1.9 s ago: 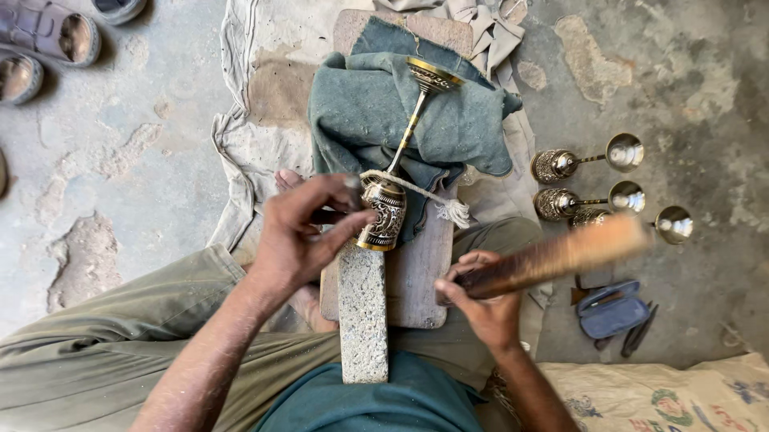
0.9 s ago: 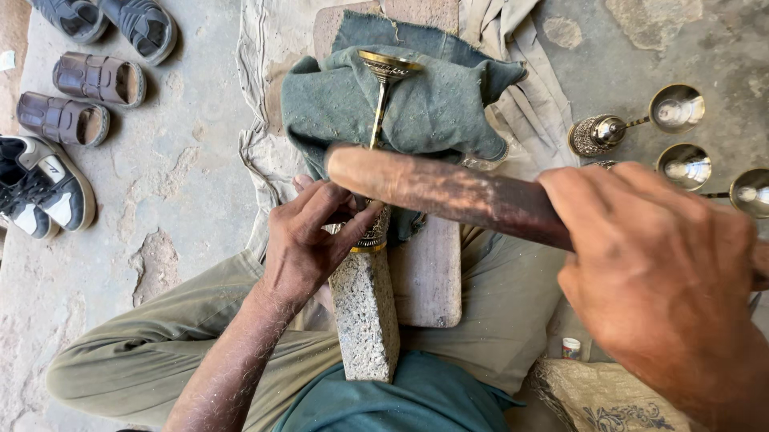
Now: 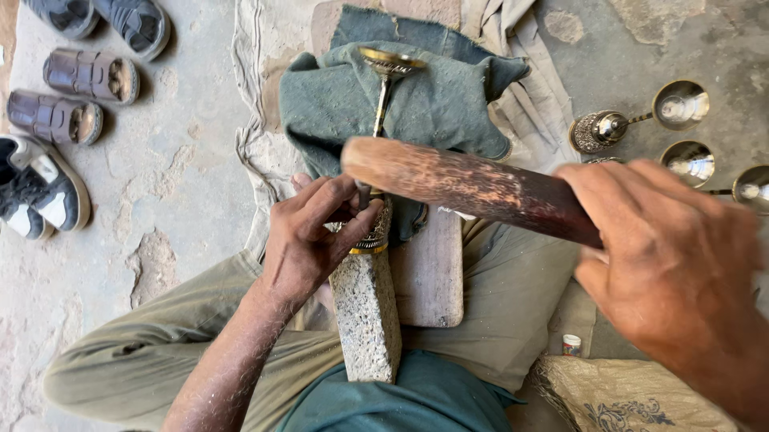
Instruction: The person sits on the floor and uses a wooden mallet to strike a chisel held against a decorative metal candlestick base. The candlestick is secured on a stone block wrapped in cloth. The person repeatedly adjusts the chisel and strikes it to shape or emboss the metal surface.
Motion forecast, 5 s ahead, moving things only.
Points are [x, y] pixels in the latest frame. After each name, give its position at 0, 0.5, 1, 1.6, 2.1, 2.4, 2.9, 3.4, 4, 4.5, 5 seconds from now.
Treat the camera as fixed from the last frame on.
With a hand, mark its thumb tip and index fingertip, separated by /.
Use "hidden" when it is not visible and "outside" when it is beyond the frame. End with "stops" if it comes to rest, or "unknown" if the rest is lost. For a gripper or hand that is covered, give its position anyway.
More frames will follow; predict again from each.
wooden mallet stick: [505, 196] [527, 152] [504, 179] [505, 181] [523, 185] [510, 205] [553, 163] [525, 208] [555, 200] [531, 221] [540, 203]
small metal chisel: [363, 197] [363, 194] [359, 196] [369, 197] [375, 195] [375, 198] [380, 195] [382, 196] [383, 196] [384, 204] [382, 203]
left hand: [373, 212]/[367, 179] [371, 211]/[367, 179] [372, 219]/[360, 193] [374, 223]/[367, 184] [376, 222]/[370, 184] [377, 221]/[375, 182] [379, 219]/[380, 182] [380, 218]/[381, 183] [376, 227]/[379, 196] [377, 228]/[384, 195] [376, 229]/[388, 194]
right hand: [575, 236]/[577, 176] [559, 227]/[567, 188] [472, 236]/[481, 220] [560, 245]/[567, 182] [570, 236]/[575, 194] [570, 240]/[575, 192] [567, 232]/[575, 193] [570, 222]/[576, 191] [476, 240]/[490, 227] [583, 257]/[589, 203] [582, 246]/[586, 201]

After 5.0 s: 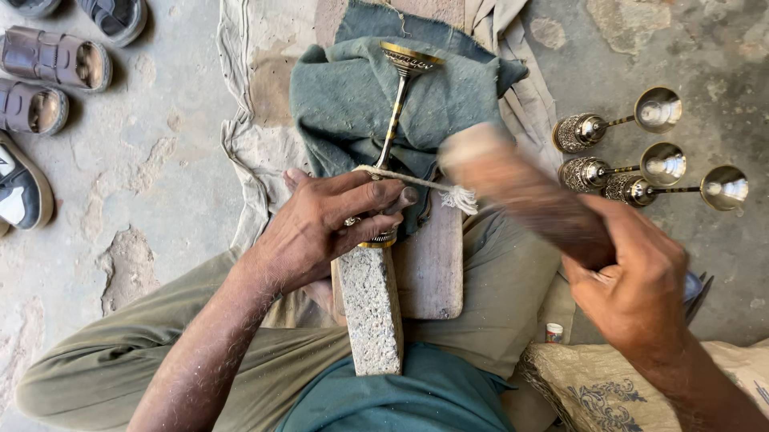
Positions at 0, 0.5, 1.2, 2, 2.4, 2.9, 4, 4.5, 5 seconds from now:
wooden mallet stick: [541, 206] [552, 200] [541, 220] [612, 274] [647, 250] [554, 263] [575, 272] [721, 267] [622, 311]
small metal chisel: [400, 200] [408, 201] [413, 206] [408, 197] [417, 202] [416, 212] [419, 222] [416, 225] [403, 220]
left hand: [394, 226]/[406, 191] [396, 227]/[411, 188] [398, 230]/[415, 192] [395, 228]/[410, 190] [402, 233]/[423, 194] [401, 237]/[427, 198] [402, 243]/[436, 204] [398, 245]/[431, 210] [387, 247]/[419, 206]
right hand: [577, 247]/[584, 206] [575, 243]/[594, 207] [590, 252]/[597, 220] [491, 277]/[521, 252] [546, 312]/[568, 289] [565, 310]/[599, 285] [575, 325]/[603, 292] [583, 315]/[614, 288] [502, 300]/[524, 276]

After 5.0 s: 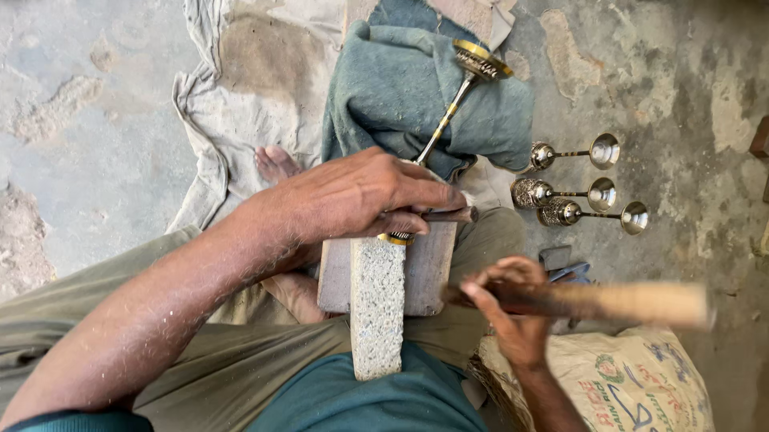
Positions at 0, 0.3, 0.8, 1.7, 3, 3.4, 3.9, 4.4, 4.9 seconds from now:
wooden mallet stick: [577, 301] [577, 282] [599, 332] [636, 314] [532, 293] [637, 312] [527, 281] [512, 209] [505, 193]
small metal chisel: [447, 216] [445, 221] [450, 240] [454, 232] [445, 228] [361, 145] [356, 171] [384, 170] [379, 168]
left hand: [426, 240]/[467, 205] [421, 242]/[469, 212] [419, 246]/[468, 230] [425, 249]/[471, 223] [424, 242]/[469, 224] [374, 177]/[387, 152] [373, 199]/[361, 167] [391, 192]/[385, 156] [386, 192]/[387, 152]
right hand: [478, 292]/[500, 272] [526, 320]/[553, 307] [505, 321]/[527, 314] [530, 321]/[564, 299] [526, 334]/[558, 318] [504, 318]/[529, 304] [425, 284]/[444, 267] [555, 245]/[575, 214] [557, 253]/[575, 192]

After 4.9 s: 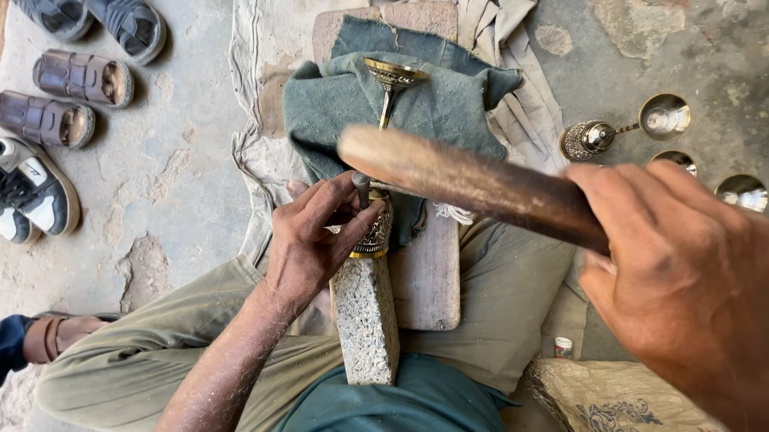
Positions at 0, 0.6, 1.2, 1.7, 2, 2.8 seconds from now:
wooden mallet stick: [499, 192] [506, 198] [538, 140] [532, 165] [598, 143] [502, 208]
right hand: [588, 255]/[586, 176] [577, 242]/[574, 181] [583, 232]/[589, 182] [588, 241]/[597, 182] [573, 233]/[591, 190] [573, 250]/[579, 204]

